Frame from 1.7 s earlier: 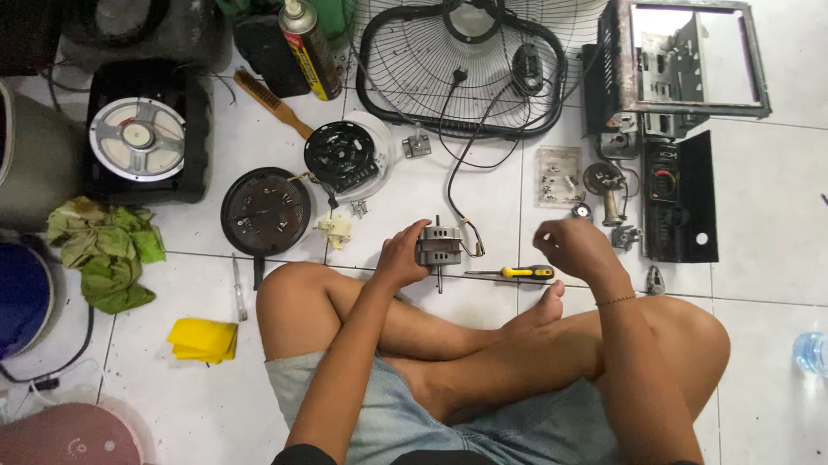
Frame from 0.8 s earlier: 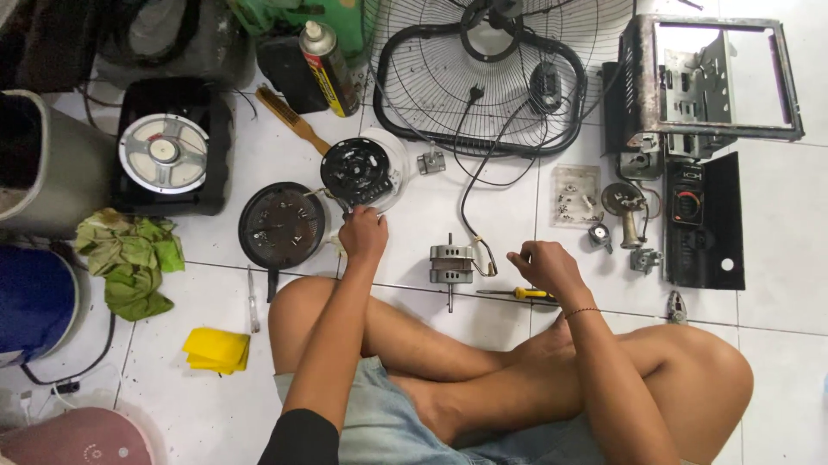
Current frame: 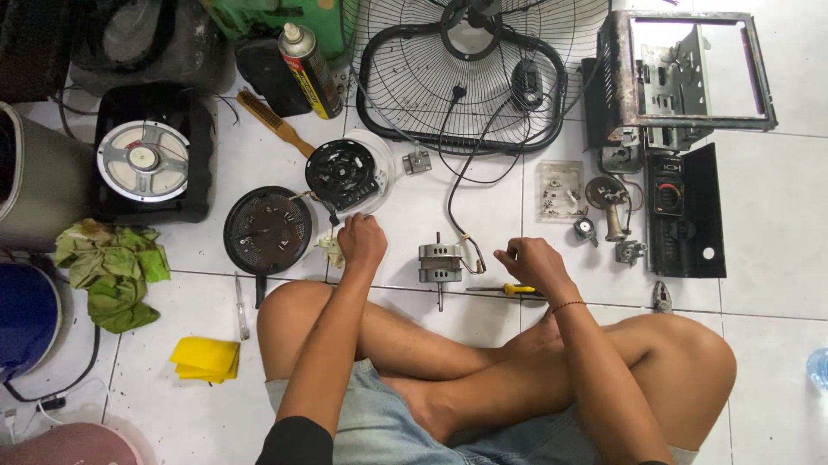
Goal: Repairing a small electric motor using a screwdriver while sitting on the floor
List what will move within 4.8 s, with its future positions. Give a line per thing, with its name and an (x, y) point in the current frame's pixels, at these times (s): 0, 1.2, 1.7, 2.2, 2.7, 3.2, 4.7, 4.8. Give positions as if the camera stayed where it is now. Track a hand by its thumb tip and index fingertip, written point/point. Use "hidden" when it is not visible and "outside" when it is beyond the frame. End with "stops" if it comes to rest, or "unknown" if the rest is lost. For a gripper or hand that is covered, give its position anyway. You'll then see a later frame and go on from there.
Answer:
left hand: (374, 226)/(371, 228) (442, 287)/(444, 282) (442, 284)/(446, 277) (435, 280)/(446, 284) (443, 295)/(448, 280) (443, 295)/(449, 279) (442, 277)/(447, 275) (447, 268)/(452, 267)
right hand: (499, 256)/(511, 267) (452, 290)/(442, 300) (452, 286)/(451, 288) (454, 284)/(455, 284) (453, 285)/(454, 286) (451, 289)/(452, 286) (450, 282)/(451, 280) (453, 272)/(451, 274)

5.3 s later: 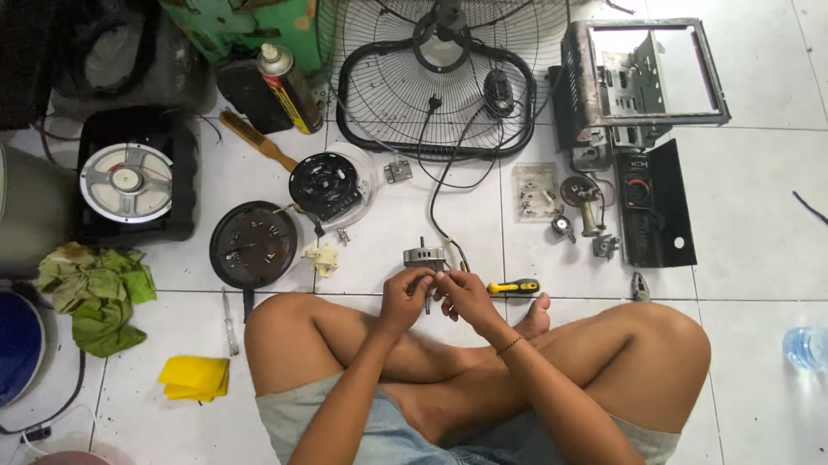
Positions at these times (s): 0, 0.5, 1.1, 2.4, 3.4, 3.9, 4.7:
small metal bolt: (435, 276) (436, 276) (430, 284) (451, 282) (450, 281) hidden hidden
left hand: (429, 277)/(435, 274) (431, 282)/(435, 268) (420, 274)/(421, 281) (402, 269)/(408, 276) (409, 273)/(412, 276) stops
right hand: (438, 274)/(433, 284) (440, 276)/(436, 278) (431, 283)/(431, 284) (457, 263)/(452, 270) (451, 279)/(449, 273) (454, 281)/(448, 277) (444, 286)/(439, 278)

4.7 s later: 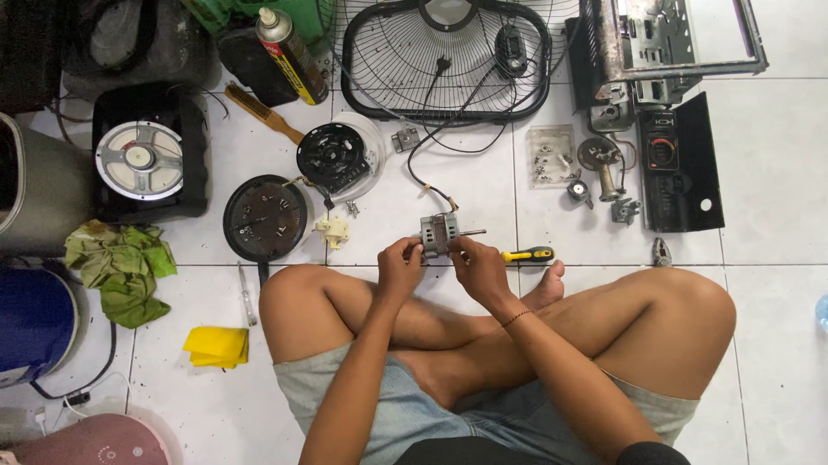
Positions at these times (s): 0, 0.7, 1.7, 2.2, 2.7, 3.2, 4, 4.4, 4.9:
left hand: (418, 245)/(421, 242) (392, 245)/(392, 236) (392, 274)/(393, 267) (420, 258)/(419, 250) (427, 257)/(427, 253) (430, 254)/(429, 251) (432, 258)/(430, 251) (440, 260)/(431, 253) (444, 259)/(433, 253)
right hand: (454, 255)/(449, 247) (475, 241)/(476, 234) (477, 247)/(482, 247) (469, 252)/(472, 250) (457, 260)/(456, 257) (457, 261)/(453, 255) (458, 259)/(452, 253) (488, 253)/(483, 246) (515, 268)/(514, 252)

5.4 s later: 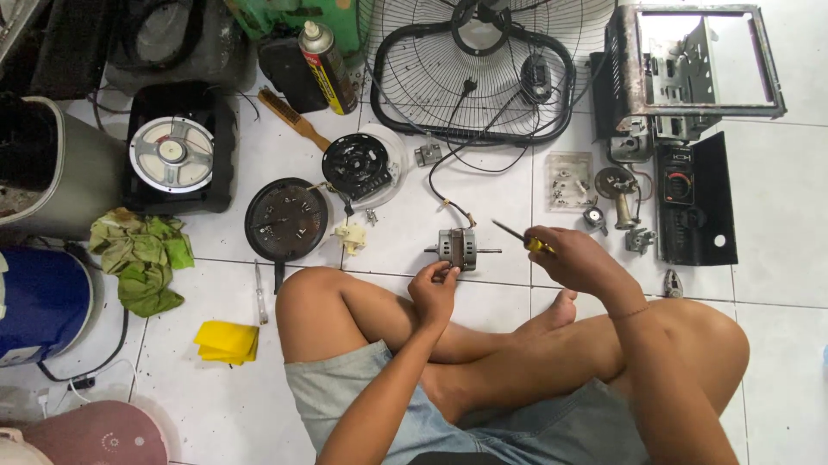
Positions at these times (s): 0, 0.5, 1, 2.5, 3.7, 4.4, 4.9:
yellow and black screwdriver: (533, 243) (532, 249) (523, 267) (522, 251) (528, 250) (537, 248) (531, 253)
right hand: (533, 256)/(527, 236) (522, 270)/(519, 256) (508, 275)/(527, 280) (517, 273)/(515, 259) (517, 270)/(519, 260) (520, 270)/(517, 258) (523, 276)/(524, 258)

